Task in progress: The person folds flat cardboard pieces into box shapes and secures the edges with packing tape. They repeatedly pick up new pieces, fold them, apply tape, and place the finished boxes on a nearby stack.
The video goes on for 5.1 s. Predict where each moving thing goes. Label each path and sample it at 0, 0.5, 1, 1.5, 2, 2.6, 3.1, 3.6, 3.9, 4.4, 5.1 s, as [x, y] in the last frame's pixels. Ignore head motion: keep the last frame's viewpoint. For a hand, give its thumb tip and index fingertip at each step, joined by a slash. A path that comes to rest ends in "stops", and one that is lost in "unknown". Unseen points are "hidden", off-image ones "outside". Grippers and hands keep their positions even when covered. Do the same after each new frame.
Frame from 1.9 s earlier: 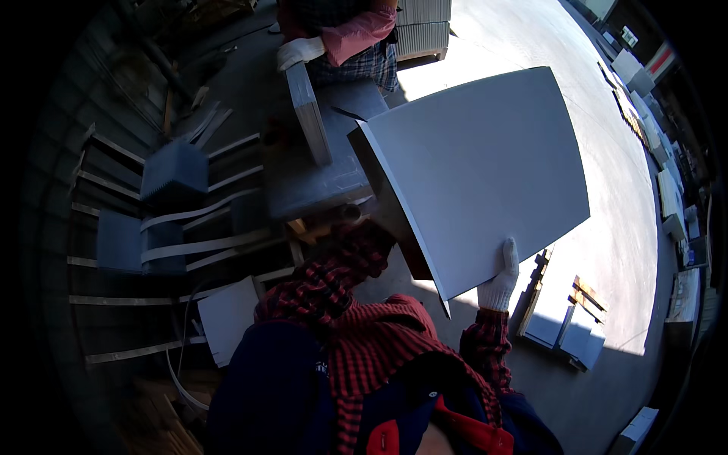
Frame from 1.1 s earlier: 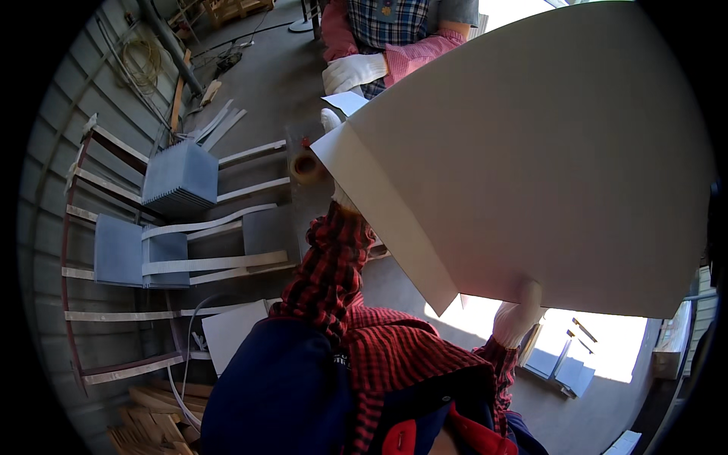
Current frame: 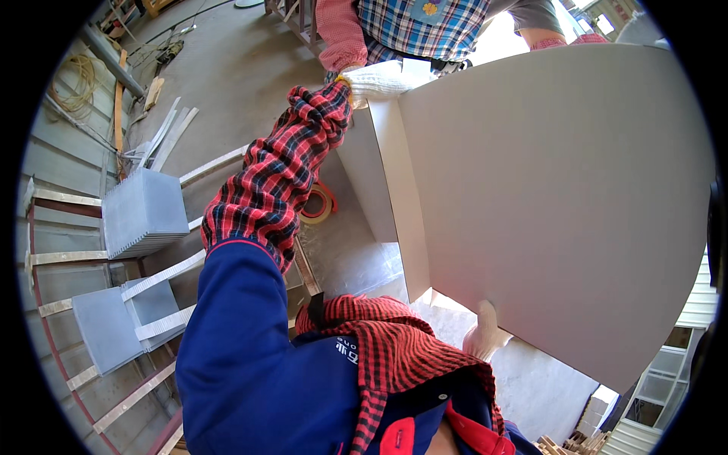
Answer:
white cardboard box: [546, 205] [538, 193] [507, 191] [493, 173] [490, 169] [485, 183] [469, 184] [434, 199] [431, 201] [427, 219] [405, 222]
left hand: [399, 72]/[404, 80] [395, 79]/[398, 82] [372, 79]/[376, 83] [367, 87]/[373, 86] [368, 85]/[372, 89] [367, 98]/[371, 101] [406, 12]/outside [450, 139]/[434, 140] [432, 126]/[425, 130] [455, 125]/[438, 128] [411, 153]/[407, 149]
right hand: [485, 299]/[498, 288] [485, 301]/[498, 289] [440, 261]/[446, 254] [429, 250]/[441, 242] [437, 246]/[441, 246] [424, 255]/[429, 249] [413, 245]/[421, 238] [398, 249]/[423, 239] [403, 248]/[428, 239] [452, 222]/[504, 206] [408, 240]/[434, 236]

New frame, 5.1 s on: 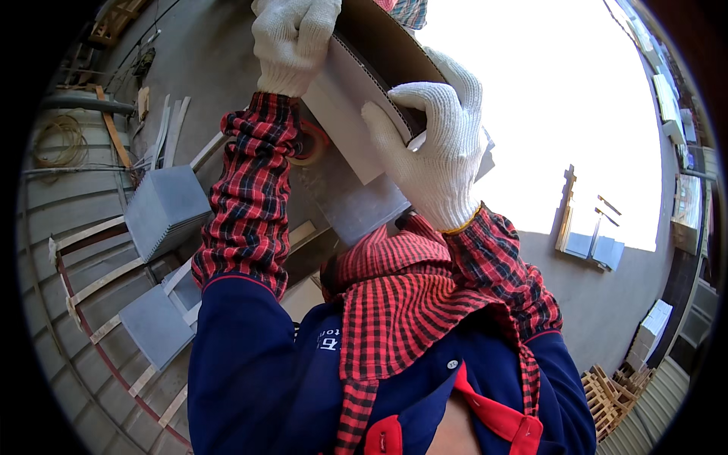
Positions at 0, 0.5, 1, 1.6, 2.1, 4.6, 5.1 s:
white cardboard box: [358, 102] [361, 98] [359, 94] [371, 97] [355, 86] [353, 100] [353, 100]
red packing tape dispenser: [309, 142] [309, 142] [309, 142] [309, 142] [309, 142] [324, 130] [338, 211]
left hand: [338, 23]/[334, 22] [335, 49]/[336, 55] [318, 48]/[309, 28] [346, 53]/[298, 41] [308, 63]/[307, 53] unknown
right hand: [369, 124]/[400, 108] [394, 162]/[416, 108] [399, 122]/[413, 84] [416, 144]/[411, 85] [382, 141]/[374, 93] [326, 135]/[338, 121] [338, 221]/[333, 219]

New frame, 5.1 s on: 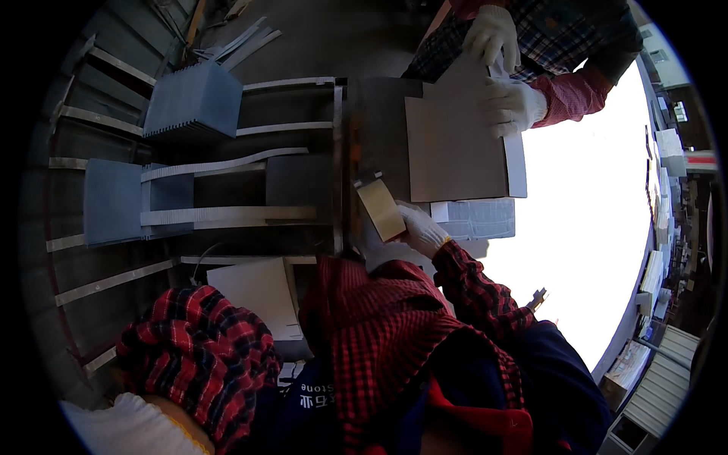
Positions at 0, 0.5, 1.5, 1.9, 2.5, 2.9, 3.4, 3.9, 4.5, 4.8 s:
white cardboard box: [461, 142] [461, 142] [461, 142] [461, 142] [461, 142] [461, 142] [461, 142] [461, 142] [493, 151] [489, 160]
red packing tape dispenser: [382, 208] [477, 277] [536, 284] [521, 250] [554, 209] [535, 108] [522, 75] [541, 88] [552, 247] [545, 292]
right hand: [385, 215]/[377, 212] [476, 276]/[461, 244] [524, 277]/[546, 250] [509, 261]/[530, 225] [532, 287]/[556, 241] [516, 178]/[543, 150] [493, 145]/[513, 120] [503, 150]/[519, 116] [496, 267]/[523, 235] [485, 317]/[511, 277]

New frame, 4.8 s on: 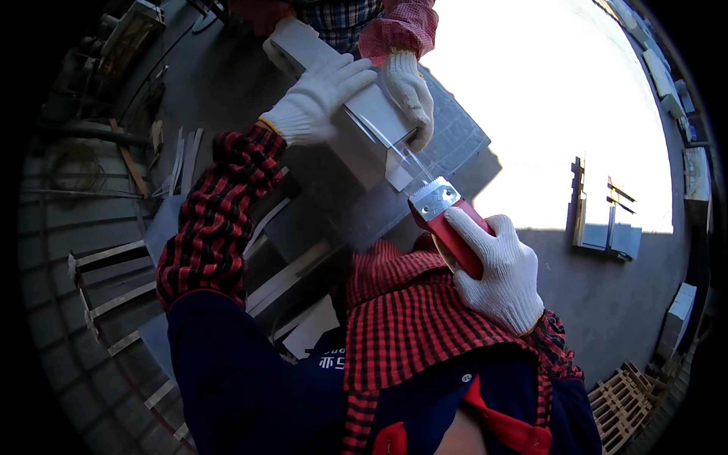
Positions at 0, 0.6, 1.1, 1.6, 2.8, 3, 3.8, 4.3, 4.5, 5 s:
white cardboard box: [358, 119] [352, 108] [347, 105] [350, 109] [389, 102] [362, 106] [361, 121] [387, 81] [387, 72] [382, 72]
red packing tape dispenser: [447, 230] [469, 225] [395, 220] [345, 204] [345, 204] [345, 204] [345, 204] [345, 204] hidden hidden
bundle of grey stone tiles: hidden hidden hidden hidden hidden hidden [351, 117] [363, 85] hidden hidden
left hand: [335, 111]/[373, 74] [395, 146]/[406, 107] [393, 148]/[377, 128] [409, 151]/[379, 130] [375, 166]/[378, 162] [384, 173]/[376, 173] [431, 167]/[410, 160] [405, 115]/[384, 96] [451, 130]/[412, 100] [373, 89]/[331, 86]
right hand: [463, 264]/[455, 211] [429, 260]/[422, 238] [396, 221]/[380, 202] [410, 212]/[418, 209] [459, 93]/[448, 94] [431, 102]/[422, 110] [419, 131]/[416, 138] [416, 110]/[406, 115] [417, 92]/[397, 89] [402, 75]/[382, 55]

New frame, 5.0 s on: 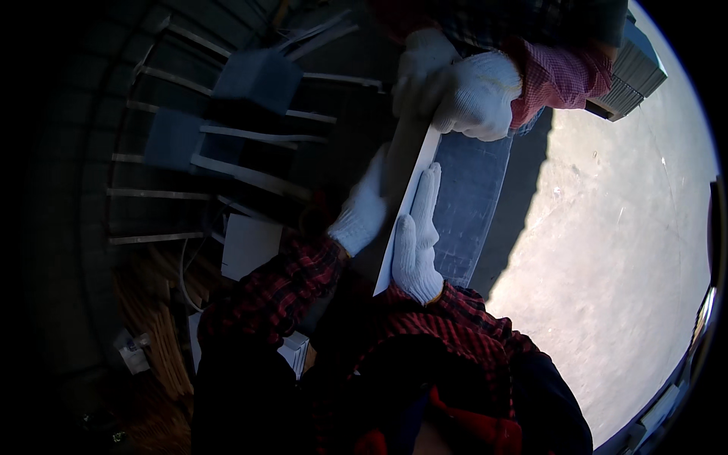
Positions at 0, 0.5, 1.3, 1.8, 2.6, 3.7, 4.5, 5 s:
white cardboard box: [400, 188] [393, 184] [392, 204] [389, 204] [398, 167] [417, 168] stops
red packing tape dispenser: hidden hidden hidden hidden hidden [377, 382] [299, 327] [306, 285]
left hand: [398, 183]/[381, 141] [370, 174]/[379, 154] [381, 223]/[421, 231] [376, 228]/[403, 234] [373, 224]/[406, 231] [330, 241]/[348, 245] [267, 280]/[284, 285] [386, 57]/[381, 61]
right hand: [402, 212]/[430, 171] [357, 215]/[393, 169] [357, 232]/[399, 234] [322, 230]/[357, 224] [327, 224]/[336, 214] [359, 406]/[403, 393] [291, 353]/[292, 336] [280, 299]/[317, 288]

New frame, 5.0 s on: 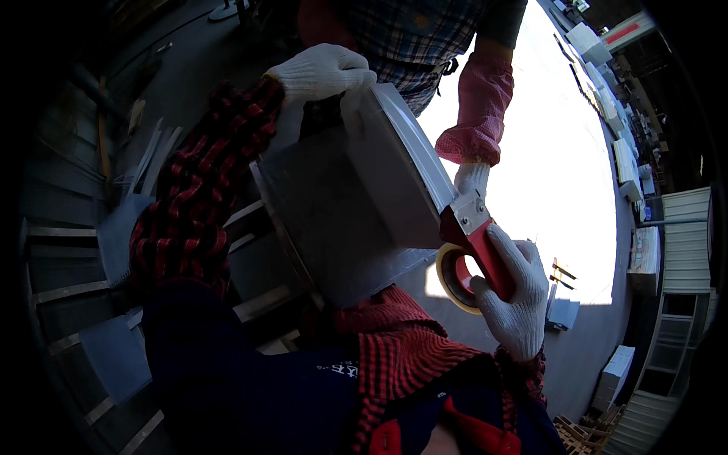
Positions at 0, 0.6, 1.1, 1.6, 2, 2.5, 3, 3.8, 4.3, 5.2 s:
white cardboard box: [400, 165] [400, 165] [400, 165] [400, 165] [406, 177] [402, 177] [413, 182] [409, 195] [420, 182] [427, 183]
red packing tape dispenser: [472, 256] [435, 193] [438, 195] [442, 200] [473, 273] [472, 319] [471, 305] [338, 266] [371, 265] [371, 265]
left hand: [372, 77]/[353, 87] [341, 112]/[343, 115] [349, 126]/[347, 95] [330, 211]/[331, 190] [383, 185]/[411, 143] [405, 203]/[459, 181] [456, 238]/[473, 216] [443, 242]/[472, 224] [432, 216]/[434, 179] [417, 213]/[389, 221]
right hand: [474, 283]/[493, 234] [436, 222]/[449, 174] [440, 223]/[451, 177] [451, 216]/[455, 172] [475, 285]/[487, 245] [471, 339]/[487, 305] [442, 309]/[444, 297] [348, 261]/[340, 243] [466, 233]/[489, 199] [481, 173]/[477, 177]

